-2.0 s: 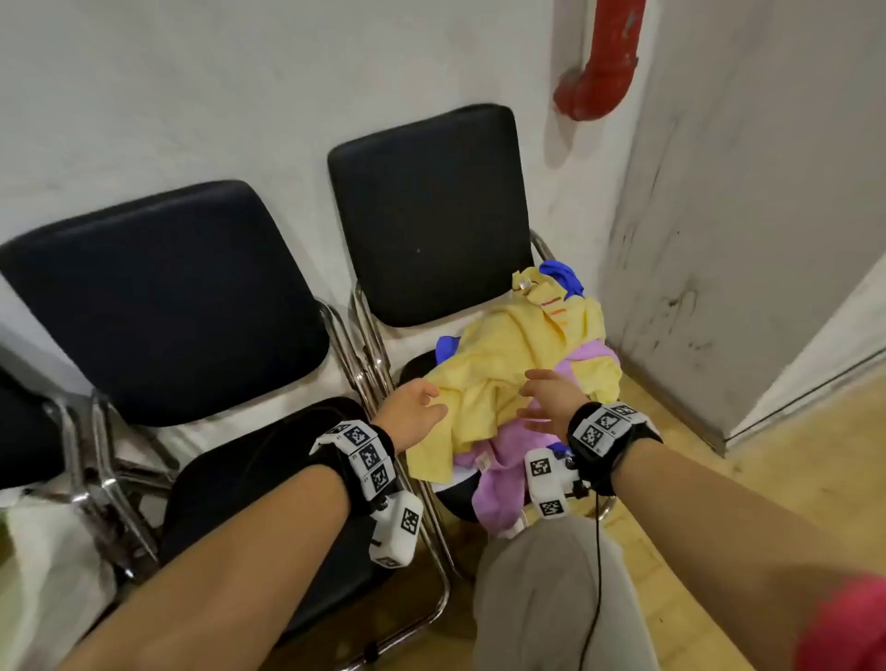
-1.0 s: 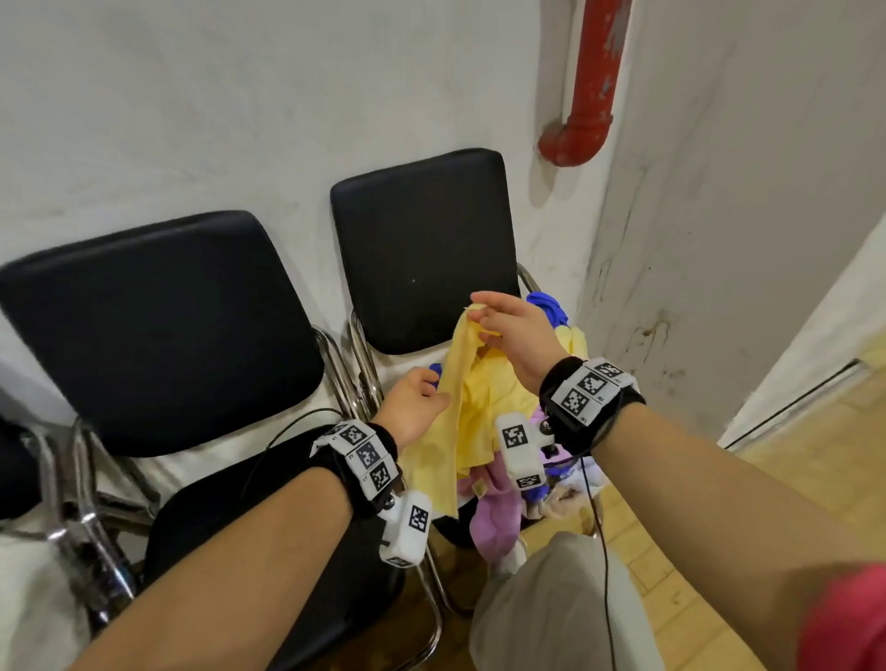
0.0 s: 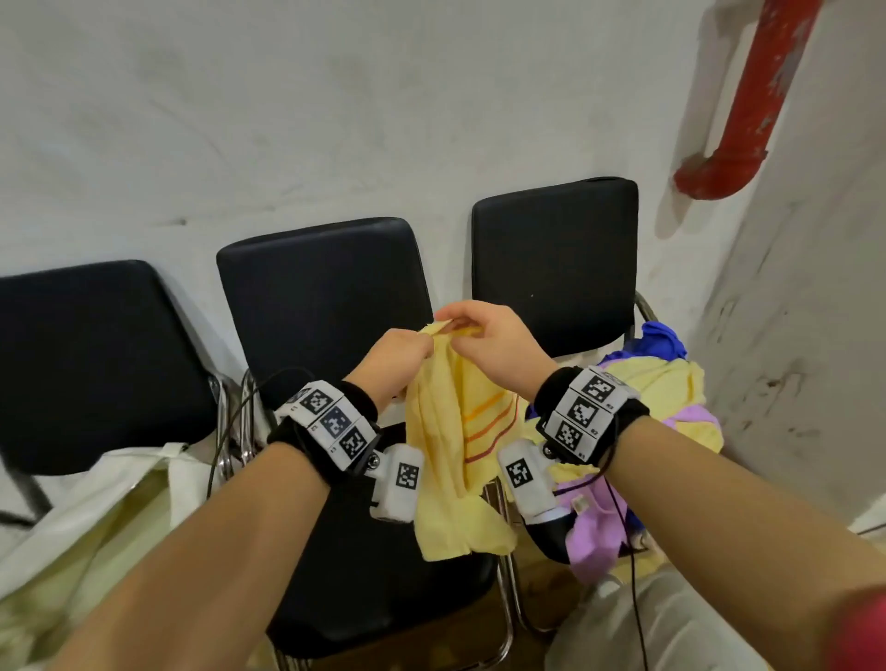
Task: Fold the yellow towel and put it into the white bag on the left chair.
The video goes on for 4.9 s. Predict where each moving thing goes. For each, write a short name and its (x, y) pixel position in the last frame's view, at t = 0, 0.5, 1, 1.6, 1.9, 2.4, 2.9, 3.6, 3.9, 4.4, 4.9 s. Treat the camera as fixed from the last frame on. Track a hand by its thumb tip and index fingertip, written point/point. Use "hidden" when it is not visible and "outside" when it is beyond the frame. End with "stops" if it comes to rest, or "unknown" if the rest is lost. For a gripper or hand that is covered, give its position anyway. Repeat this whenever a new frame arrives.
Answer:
yellow towel with red and orange stripes: (457, 436) (360, 431) (235, 429) (295, 425) (350, 415) (366, 458) (345, 448) (354, 462) (344, 441) (354, 434) (335, 389)
left hand: (426, 351)/(435, 358) (287, 336)/(335, 343) (139, 329)/(198, 322) (173, 328)/(214, 317) (228, 334)/(261, 326) (226, 370)/(238, 378) (231, 418)/(214, 418) (215, 410)/(221, 396) (226, 422)/(223, 390) (227, 391)/(221, 398) (216, 352)/(219, 350)
right hand: (459, 340)/(434, 317) (395, 412)/(383, 413) (278, 453)/(288, 474) (346, 397)/(333, 407) (409, 390)/(409, 391) (427, 338)/(425, 344) (422, 355)/(423, 359) (433, 350)/(422, 337) (437, 359)/(424, 330) (433, 325)/(430, 329) (410, 296)/(402, 295)

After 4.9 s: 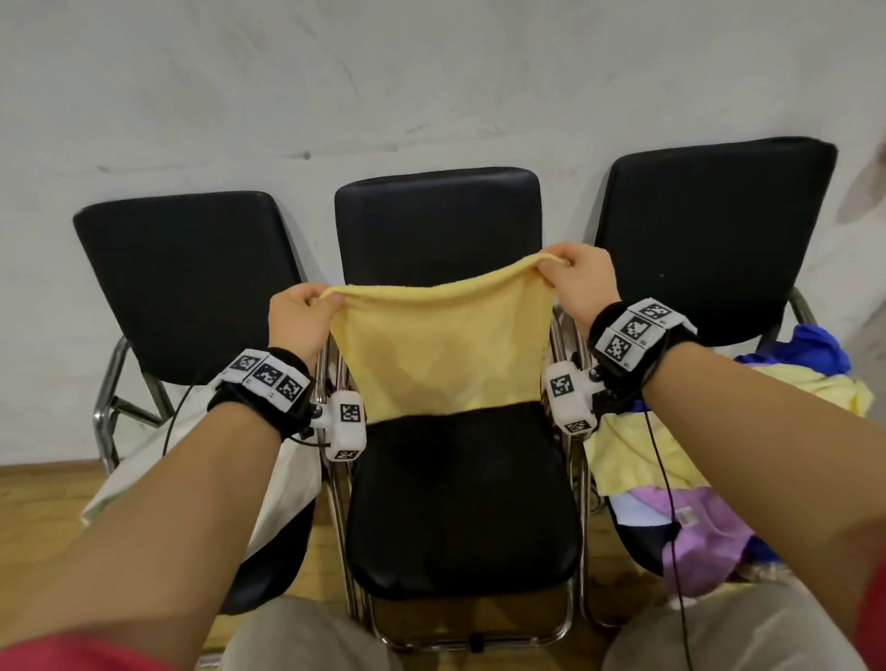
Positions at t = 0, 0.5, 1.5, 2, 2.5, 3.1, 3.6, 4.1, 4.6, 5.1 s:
yellow towel with red and orange stripes: (440, 349) (452, 424) (469, 516) (469, 516) (471, 518) (472, 514) (461, 506) (464, 512) stops
left hand: (337, 294)/(339, 293) (362, 433)/(361, 429) (383, 526)/(382, 530) (408, 457)/(412, 455) (417, 441)/(416, 429) (408, 439)/(414, 437) (388, 427)/(386, 425) (394, 429)/(392, 429) (389, 433)/(387, 433) (387, 442)/(386, 428)
right hand: (544, 260)/(534, 258) (549, 410)/(544, 405) (549, 506)/(545, 504) (516, 441)/(509, 432) (518, 433)/(509, 416) (519, 420)/(515, 422) (509, 405)/(501, 404) (509, 406)/(502, 408) (507, 412)/(505, 414) (511, 423)/(513, 407)

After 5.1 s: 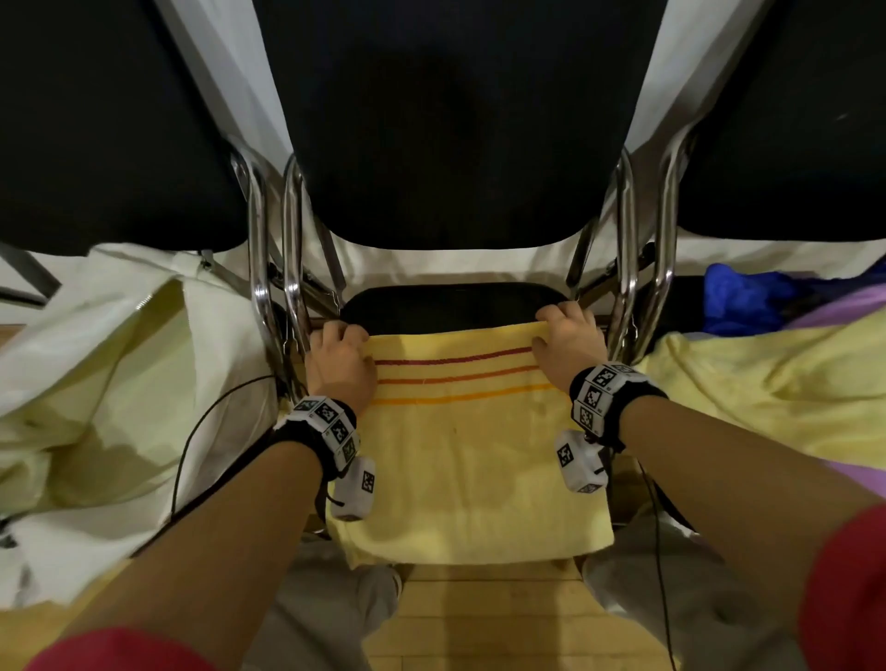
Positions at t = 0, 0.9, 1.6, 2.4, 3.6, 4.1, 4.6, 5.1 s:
yellow towel with red and orange stripes: (468, 445) (465, 457) (459, 438) (464, 458) (467, 468) (472, 519) (466, 492) (465, 440)
left hand: (364, 358)/(362, 336) (337, 536)/(325, 513) (370, 542)/(348, 538) (344, 581)/(340, 583) (346, 584)/(328, 604) (313, 641)/(312, 666) (300, 526)/(315, 521) (322, 416)/(326, 413)
right hand: (537, 340)/(542, 316) (594, 505)/(600, 463) (597, 538)/(604, 507) (616, 540)/(609, 521) (638, 556)/(627, 528) (668, 580)/(651, 567) (648, 480)/(638, 496) (587, 389)/(596, 378)

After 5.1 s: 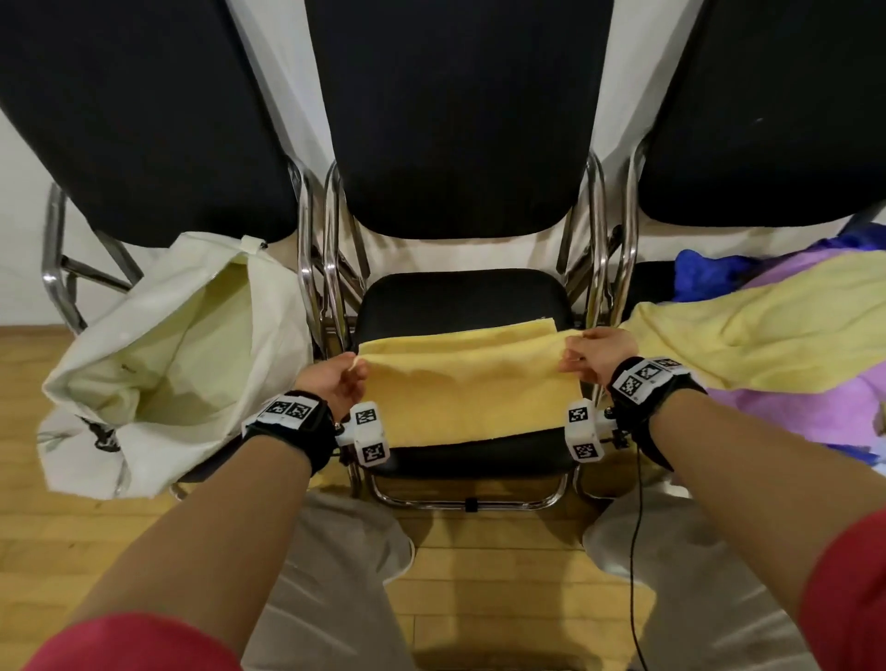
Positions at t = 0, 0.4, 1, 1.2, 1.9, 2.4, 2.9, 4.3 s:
yellow towel with red and orange stripes: (468, 387) (466, 377) (463, 377) (460, 376) (465, 385) (475, 402) (425, 401) (415, 406)
left hand: (352, 359)/(355, 357) (360, 339)/(364, 338) (358, 347)/(365, 346) (364, 361)/(359, 363) (366, 422)/(366, 422) (373, 418)/(372, 418) (394, 386)/(402, 385) (372, 425)/(363, 395)
right hand: (567, 340)/(576, 333) (557, 323)/(564, 324) (546, 333)/(559, 316) (544, 348)/(556, 333) (562, 393)/(572, 388) (553, 389)/(575, 394) (439, 376)/(438, 372) (464, 406)/(465, 396)

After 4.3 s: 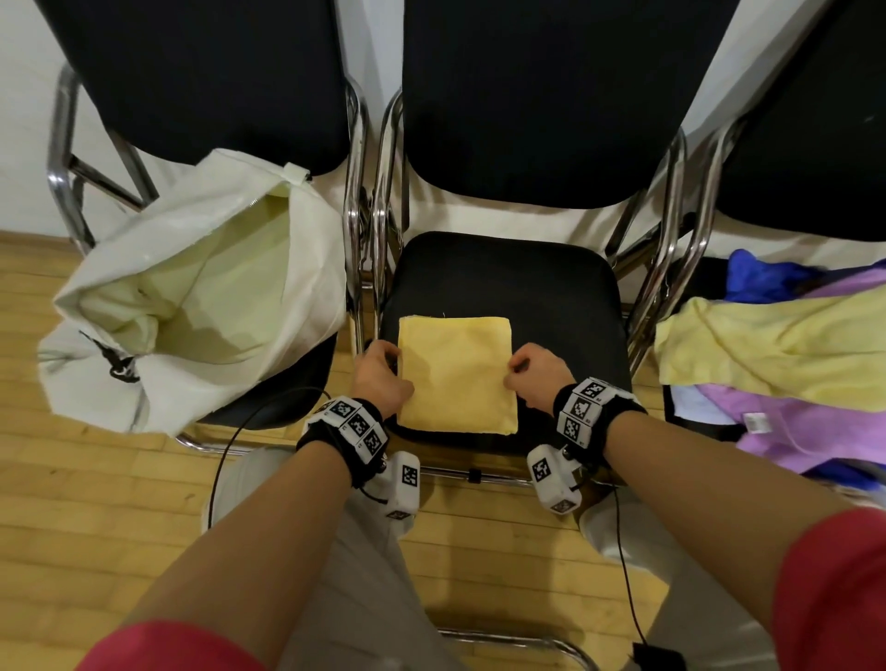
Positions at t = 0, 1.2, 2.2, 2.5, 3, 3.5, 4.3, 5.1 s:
yellow towel with red and orange stripes: (455, 374) (501, 374) (495, 367) (491, 367) (494, 392) (485, 367) (140, 296) (176, 275)
white canvas bag: (198, 293) (198, 293) (198, 293) (198, 293) (198, 293) (198, 293) (198, 293) (236, 289)
left hand: (407, 388)/(401, 356) (472, 407)/(477, 396) (467, 351)/(462, 346) (462, 356)/(455, 352) (461, 382)/(457, 373) (461, 374)/(464, 300) (210, 273)/(222, 251) (102, 302)/(115, 294)
right hand: (507, 380)/(508, 370) (531, 391)/(530, 352) (531, 361)/(532, 371) (524, 363)/(530, 366) (517, 361)/(523, 363) (480, 307)/(479, 288) (202, 235)/(226, 177) (229, 291)/(221, 269)

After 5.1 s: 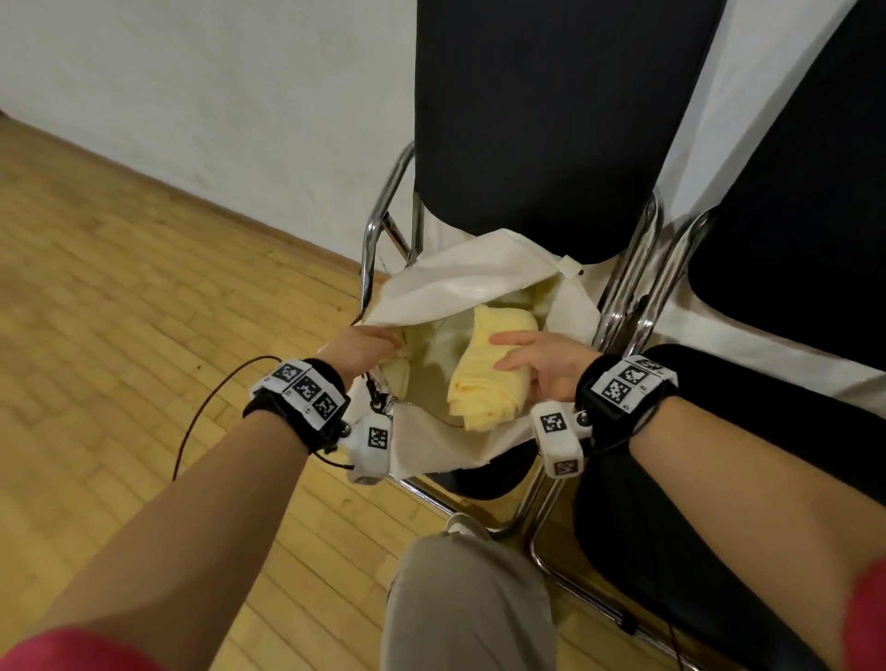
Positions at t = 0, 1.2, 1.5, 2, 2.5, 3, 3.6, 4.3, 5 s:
yellow towel with red and orange stripes: (491, 368) (408, 346) (395, 306) (415, 305) (420, 305) (413, 311) stops
white canvas bag: (464, 346) (478, 332) (477, 329) (477, 334) (480, 333) (475, 335) (471, 336) (471, 337) (461, 340)
left hand: (392, 349)/(401, 343) (359, 323)/(383, 266) (359, 322)/(388, 266) (363, 324)/(384, 267) (362, 326)/(381, 268) (359, 330)/(377, 275) (360, 334)/(374, 280) (364, 335)/(380, 279) (383, 345)/(391, 304)
right hand: (494, 370)/(485, 343) (414, 330)/(423, 326) (405, 306)/(397, 295) (390, 333)/(393, 310) (392, 316)/(398, 312) (396, 338)/(398, 336) (400, 350)/(403, 347) (416, 334)/(408, 328) (461, 330)/(456, 327)

